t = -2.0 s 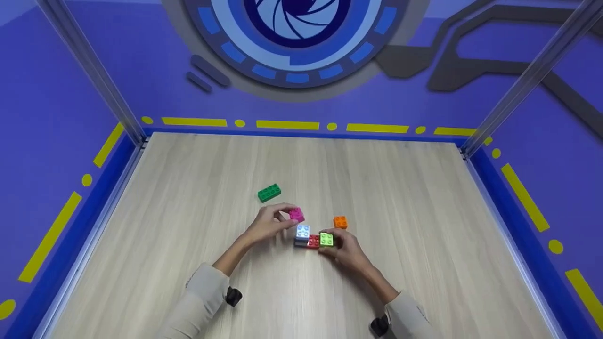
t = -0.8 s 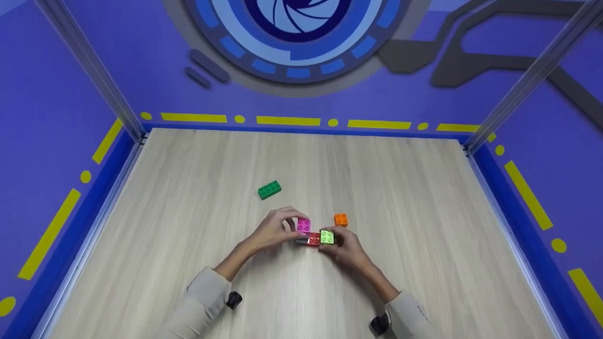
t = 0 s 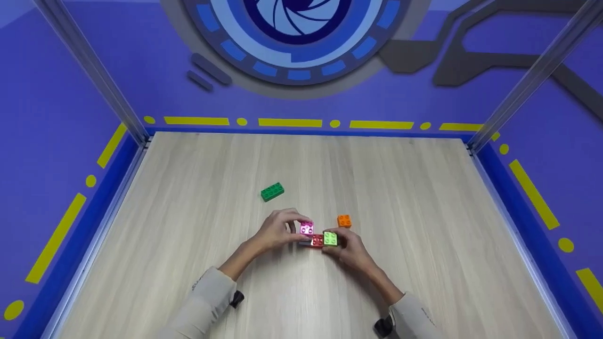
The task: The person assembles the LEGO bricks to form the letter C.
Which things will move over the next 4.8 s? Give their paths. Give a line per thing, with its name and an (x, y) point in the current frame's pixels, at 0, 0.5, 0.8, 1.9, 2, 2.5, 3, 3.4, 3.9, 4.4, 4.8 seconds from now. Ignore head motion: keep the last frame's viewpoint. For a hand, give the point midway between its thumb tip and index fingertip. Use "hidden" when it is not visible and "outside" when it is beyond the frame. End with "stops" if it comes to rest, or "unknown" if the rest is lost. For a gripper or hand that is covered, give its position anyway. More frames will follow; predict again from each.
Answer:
long green LEGO brick: (272, 192) (272, 192) (272, 192) (272, 192) (272, 192) (272, 192) (272, 192) (272, 192) (271, 192) (279, 193) (290, 198)
right hand: (327, 244) (327, 245) (327, 244) (327, 244) (327, 244) (339, 224) (323, 199) (293, 191) (279, 197) (288, 197) (299, 202)

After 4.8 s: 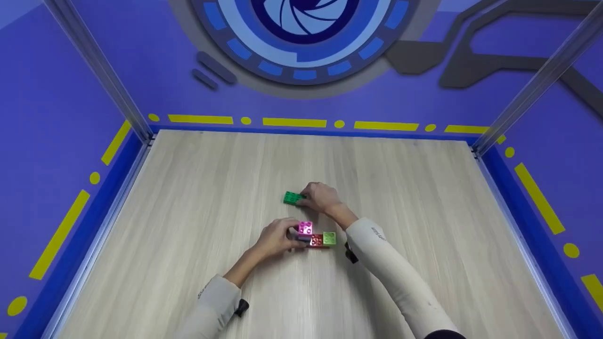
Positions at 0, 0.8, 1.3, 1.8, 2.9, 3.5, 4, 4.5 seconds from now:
long green LEGO brick: (294, 199) (316, 205) (318, 206) (323, 207) (328, 211) (323, 215) stops
left hand: (309, 242) (309, 241) (310, 240) (310, 236) (310, 225) stops
right hand: (302, 203) (322, 208) (326, 211) (331, 212) (335, 215) (330, 220) stops

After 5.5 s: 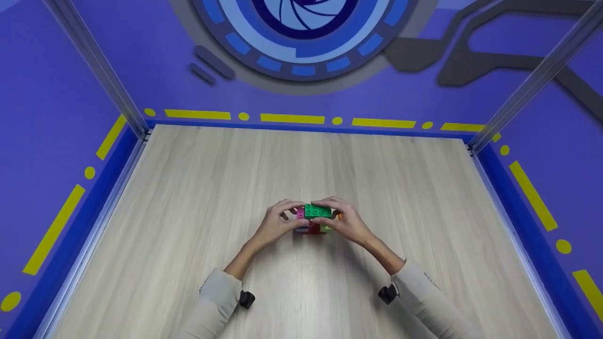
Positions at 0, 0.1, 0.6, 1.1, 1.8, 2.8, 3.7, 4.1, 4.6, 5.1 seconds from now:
right hand: (317, 216) (317, 216) (316, 216) (316, 216) (338, 216) (346, 225) (340, 218) (332, 220) stops

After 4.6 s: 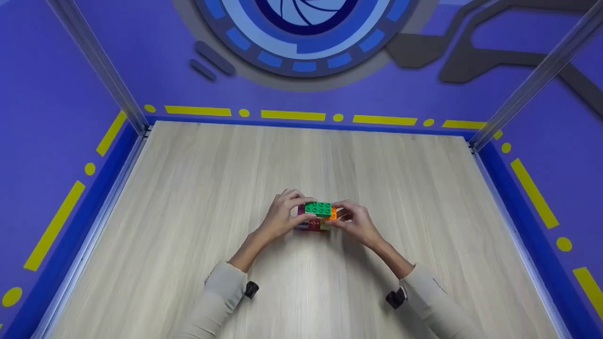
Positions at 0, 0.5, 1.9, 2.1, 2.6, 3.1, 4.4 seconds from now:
left hand: (319, 212) (319, 212) (320, 213) (319, 213) (305, 216) (304, 210) (303, 220)
right hand: (331, 218) (332, 218) (338, 224) (335, 228) (331, 229) (330, 231) (323, 235)

